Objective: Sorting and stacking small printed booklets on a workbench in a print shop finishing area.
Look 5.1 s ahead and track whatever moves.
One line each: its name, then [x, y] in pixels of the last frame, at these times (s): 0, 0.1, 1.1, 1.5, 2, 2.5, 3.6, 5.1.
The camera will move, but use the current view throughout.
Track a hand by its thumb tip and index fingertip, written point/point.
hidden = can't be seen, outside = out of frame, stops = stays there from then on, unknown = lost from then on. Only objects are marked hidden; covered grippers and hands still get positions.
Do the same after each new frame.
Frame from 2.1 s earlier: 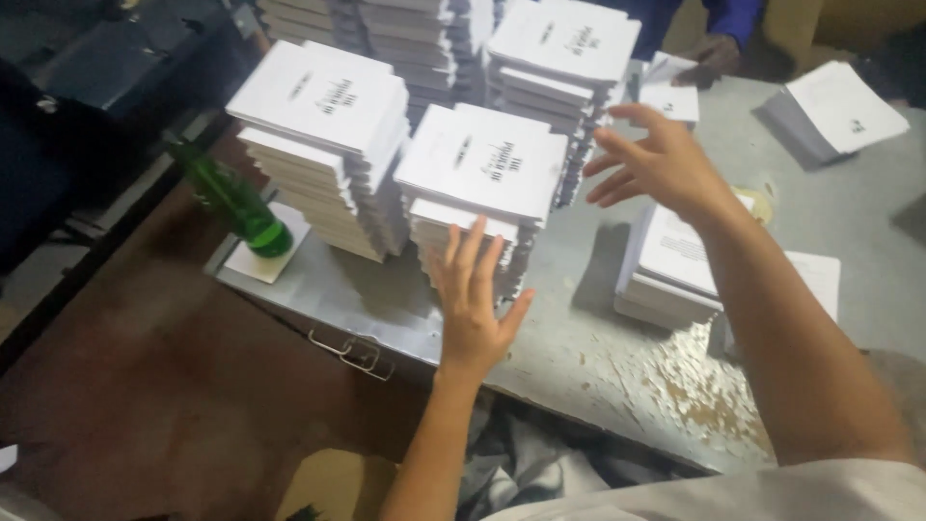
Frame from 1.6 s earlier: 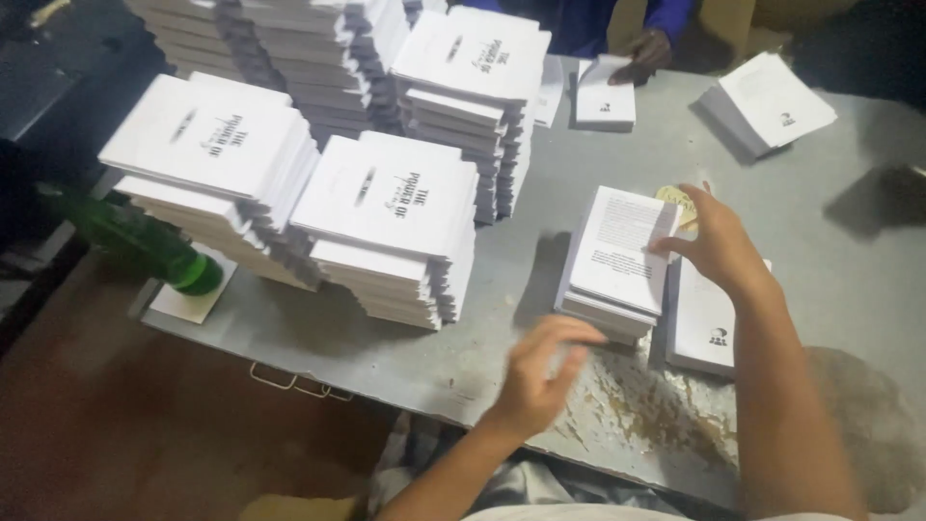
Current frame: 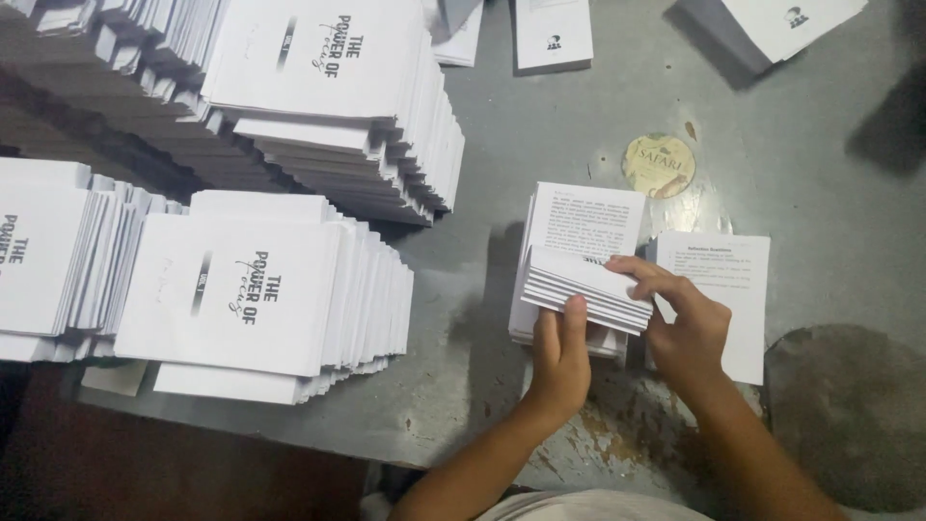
booklet section with title cover and text back: [586, 279] [588, 280] [502, 440] [507, 423] [507, 423] [507, 423] [507, 423] [570, 465]
left hand: [579, 300]/[580, 276] [578, 299]/[578, 275] outside [684, 399]/[701, 449] [716, 287]/[741, 308] [704, 306]/[699, 308] [696, 323]/[717, 320] [532, 507]/[502, 449]
right hand: [630, 287]/[635, 295] [631, 287]/[637, 288] [542, 443]/[533, 423] [756, 314]/[782, 268] [744, 281]/[770, 236] [759, 320]/[769, 327] [758, 327]/[750, 290] [604, 499]/[595, 436]

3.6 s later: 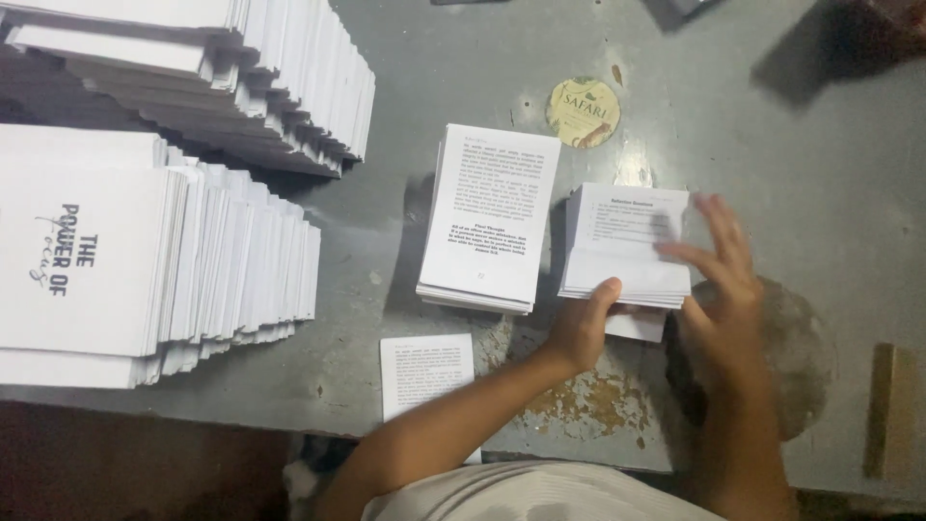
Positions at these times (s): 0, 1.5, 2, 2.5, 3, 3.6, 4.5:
booklet section with title cover and text back: [428, 388] [488, 429] [458, 426] [467, 414] [477, 389] [327, 505] [23, 246]
left hand: [614, 280]/[636, 275] [444, 474]/[411, 419] [404, 449]/[396, 441] [396, 464]/[377, 445] [396, 425]/[388, 407] outside outside
right hand: [672, 282]/[666, 245] [522, 456]/[515, 396] [498, 460]/[486, 422] [497, 421]/[504, 403] [502, 406]/[513, 372] outside/[328, 501] [0, 312]/[72, 250]

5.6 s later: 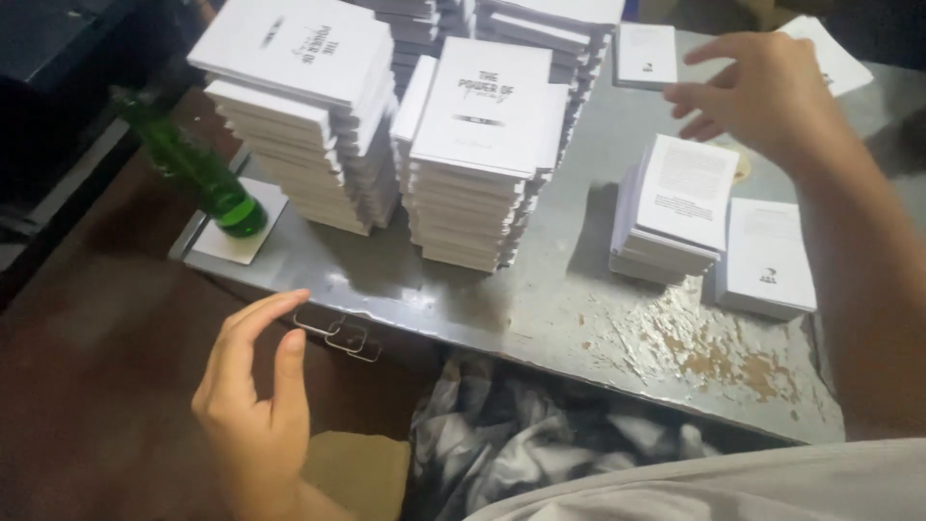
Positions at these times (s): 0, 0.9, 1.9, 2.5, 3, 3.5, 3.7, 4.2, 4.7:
booklet section with title cover and text back: [686, 192] [672, 205] [686, 212] [689, 202] [684, 201] [670, 226] [674, 218] [605, 352] [579, 333]
left hand: [288, 326]/[294, 301] [641, 287]/[655, 288] [711, 187]/[691, 203] [717, 186]/[696, 205] [691, 202]/[681, 204] [673, 226]/[667, 240] [674, 221]/[667, 236] [668, 266]/[737, 320] [795, 259]/[811, 295]
right hand: [667, 95]/[681, 72] [709, 198]/[730, 145] [772, 180]/[771, 161] [732, 194]/[705, 186] [771, 187]/[703, 184] [764, 202]/[772, 137] [743, 231]/[722, 184] [655, 333]/[645, 329] [812, 254]/[810, 243]

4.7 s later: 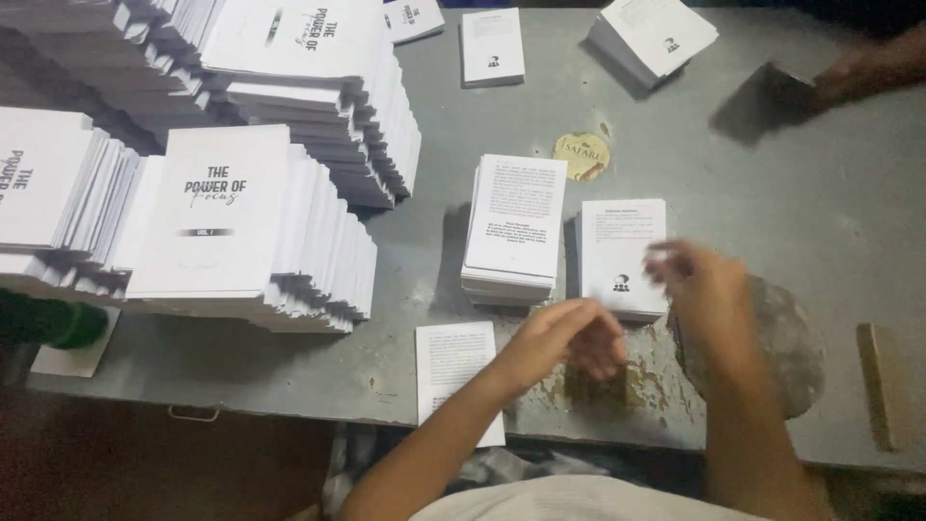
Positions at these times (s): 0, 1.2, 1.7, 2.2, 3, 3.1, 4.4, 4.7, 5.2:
booklet section with title cover and text back: [456, 376] [456, 376] [456, 376] [456, 376] [456, 376] [463, 392] [494, 409] [488, 419] [482, 419]
page section with people icon: [624, 256] [620, 251] [619, 253] [617, 252] [554, 390] [543, 398] hidden hidden hidden
left hand: [592, 306]/[619, 337] [618, 256]/[631, 240] [617, 260]/[639, 248] [614, 259]/[645, 262] [396, 440]/[406, 471] [424, 440]/[428, 458] [456, 431]/[443, 423] [460, 429]/[443, 423] [451, 423]/[439, 426]
right hand: [644, 271]/[645, 257] [649, 258]/[657, 253] [653, 261]/[657, 255] [658, 262]/[637, 235] [579, 363]/[573, 355] [568, 369]/[569, 350] [524, 413]/[541, 359] [518, 415]/[514, 409] [521, 417]/[509, 410]

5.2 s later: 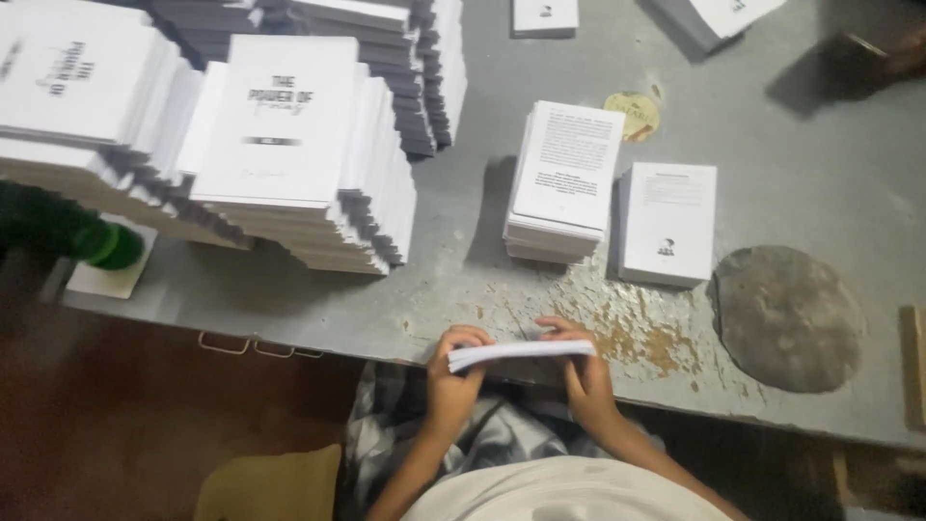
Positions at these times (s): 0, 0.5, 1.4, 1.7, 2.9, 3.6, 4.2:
booklet section with title cover and text back: [521, 355] [525, 350] [330, 73] [321, 91] [292, 105] [268, 102] [268, 102]
left hand: [490, 355]/[480, 355] [470, 352]/[463, 333] [196, 391]/[218, 375] [175, 391]/[202, 372] [223, 390]/[245, 365] [311, 384]/[314, 360] [530, 279]/[546, 283]
right hand: [562, 353]/[550, 346] [571, 363]/[568, 341] [381, 99]/[385, 101] [357, 83]/[376, 102] [341, 105]/[375, 94] [603, 60]/[598, 55] [583, 159]/[613, 98]

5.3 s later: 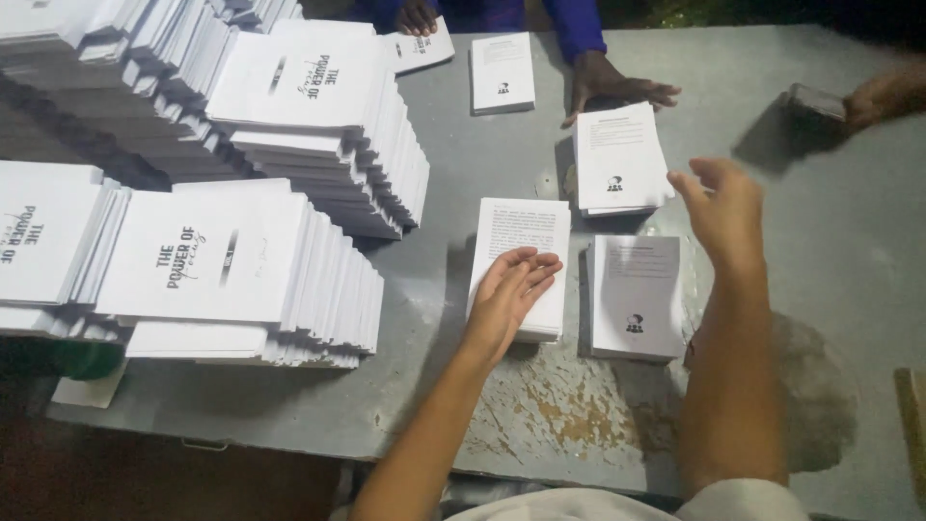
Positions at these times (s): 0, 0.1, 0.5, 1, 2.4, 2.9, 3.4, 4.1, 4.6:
thick bundle of pages with people icon: [621, 156] [621, 156] [612, 159] [603, 157] [704, 286] [645, 297] [641, 295] [660, 287] [655, 287]
left hand: [523, 263]/[532, 249] [524, 263]/[532, 248] [519, 264]/[528, 249] [524, 265]/[534, 251] [606, 391]/[613, 346] [599, 384]/[602, 365] [600, 379]/[589, 370] [602, 376]/[585, 366] [605, 376]/[579, 334]
right hand: [664, 176]/[688, 162] [647, 171]/[689, 161] [603, 183]/[653, 158] [600, 178]/[635, 174] [725, 311]/[722, 305] [670, 300]/[676, 297] [669, 302]/[684, 294] [678, 298]/[698, 279] [679, 293]/[706, 275]

